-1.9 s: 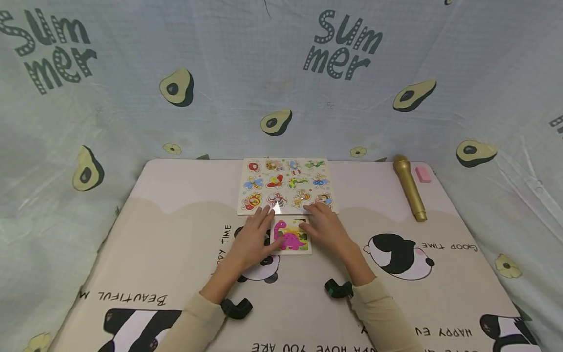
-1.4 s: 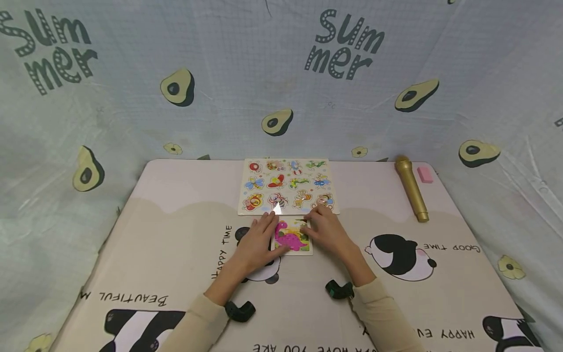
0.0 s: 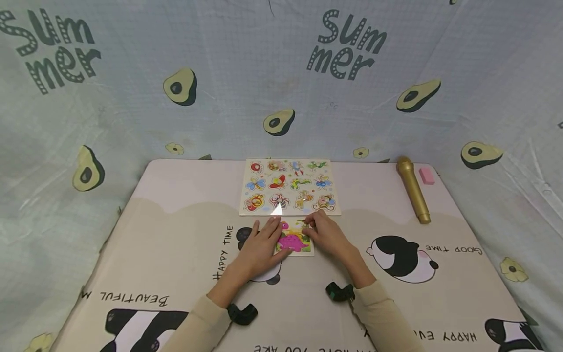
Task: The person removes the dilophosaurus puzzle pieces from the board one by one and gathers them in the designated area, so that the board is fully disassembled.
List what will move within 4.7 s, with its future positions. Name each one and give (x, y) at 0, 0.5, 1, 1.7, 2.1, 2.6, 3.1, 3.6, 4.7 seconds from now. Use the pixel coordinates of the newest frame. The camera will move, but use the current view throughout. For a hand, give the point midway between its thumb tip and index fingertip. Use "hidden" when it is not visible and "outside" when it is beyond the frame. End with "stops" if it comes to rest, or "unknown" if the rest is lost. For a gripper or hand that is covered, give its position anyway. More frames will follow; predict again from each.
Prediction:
puzzle piece with green palm leaves: (304, 224) (304, 224) (304, 224) (305, 224) (305, 223) (302, 221) (309, 219) (327, 214) (355, 216)
right hand: (301, 227) (301, 227) (301, 227) (302, 225) (302, 224) (301, 221) (306, 218) (326, 209) (356, 212)

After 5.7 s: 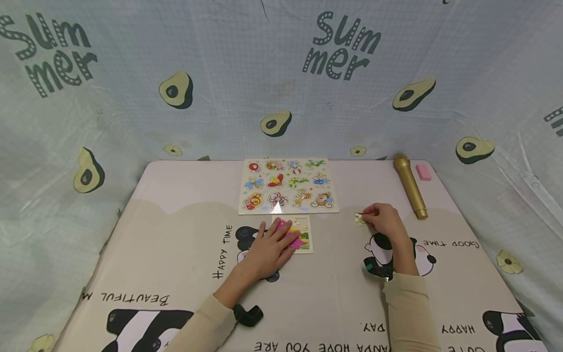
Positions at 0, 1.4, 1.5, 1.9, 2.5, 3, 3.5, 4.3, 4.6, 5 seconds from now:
right hand: (360, 216) (361, 217) (362, 215) (353, 205) (322, 210) (301, 221) (295, 225) stops

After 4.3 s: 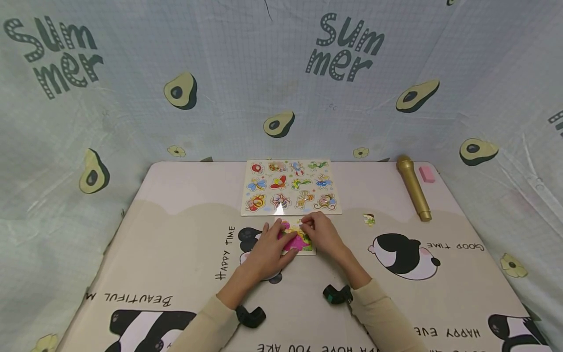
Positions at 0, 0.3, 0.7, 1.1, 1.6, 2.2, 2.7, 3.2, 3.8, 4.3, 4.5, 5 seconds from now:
cream puzzle piece with pink tab: (295, 223) (295, 223) (295, 223) (295, 223) (295, 223) (295, 223) (294, 222) (294, 222) (295, 220) (299, 217) (302, 216) (321, 209)
right hand: (298, 225) (298, 225) (297, 222) (297, 223) (295, 221) (296, 219) (294, 220) (294, 219) (296, 217) (301, 215) (305, 214) (324, 210)

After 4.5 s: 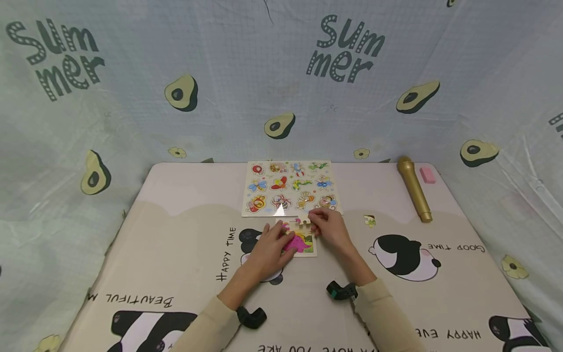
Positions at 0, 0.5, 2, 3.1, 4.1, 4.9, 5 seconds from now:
cream puzzle piece with pink tab: (303, 217) (321, 210) (351, 217) stops
right hand: (305, 215) (324, 211) (357, 215) (351, 216) (364, 218) (355, 217) (352, 218)

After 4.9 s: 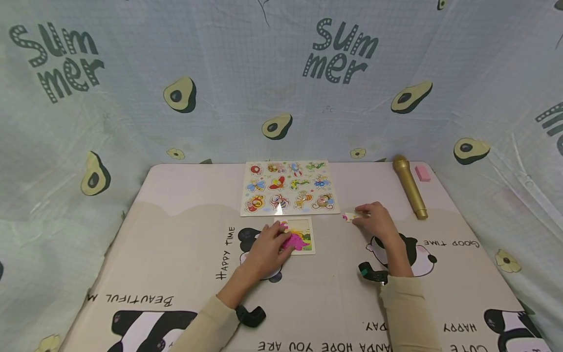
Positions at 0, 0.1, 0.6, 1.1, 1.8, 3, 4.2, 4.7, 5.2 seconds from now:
right hand: (352, 215) (349, 216) (353, 217) (352, 214) (323, 204) (286, 225) (282, 229) stops

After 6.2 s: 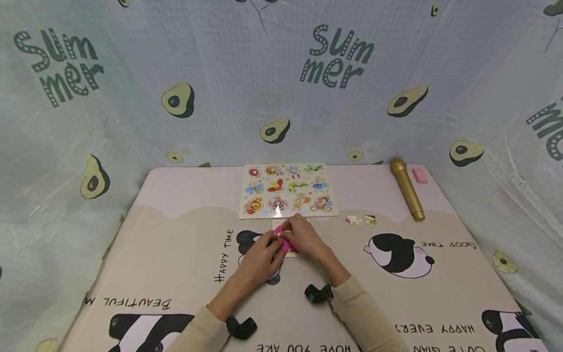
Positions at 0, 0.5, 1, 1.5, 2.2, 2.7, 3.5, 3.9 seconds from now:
puzzle piece with pink dinosaur head: (279, 228) (279, 228) (277, 227) (279, 226) (309, 222) (328, 223) (336, 223) (337, 222)
right hand: (278, 233) (279, 232) (278, 227) (280, 224) (310, 221) (328, 221) (334, 224) (335, 223)

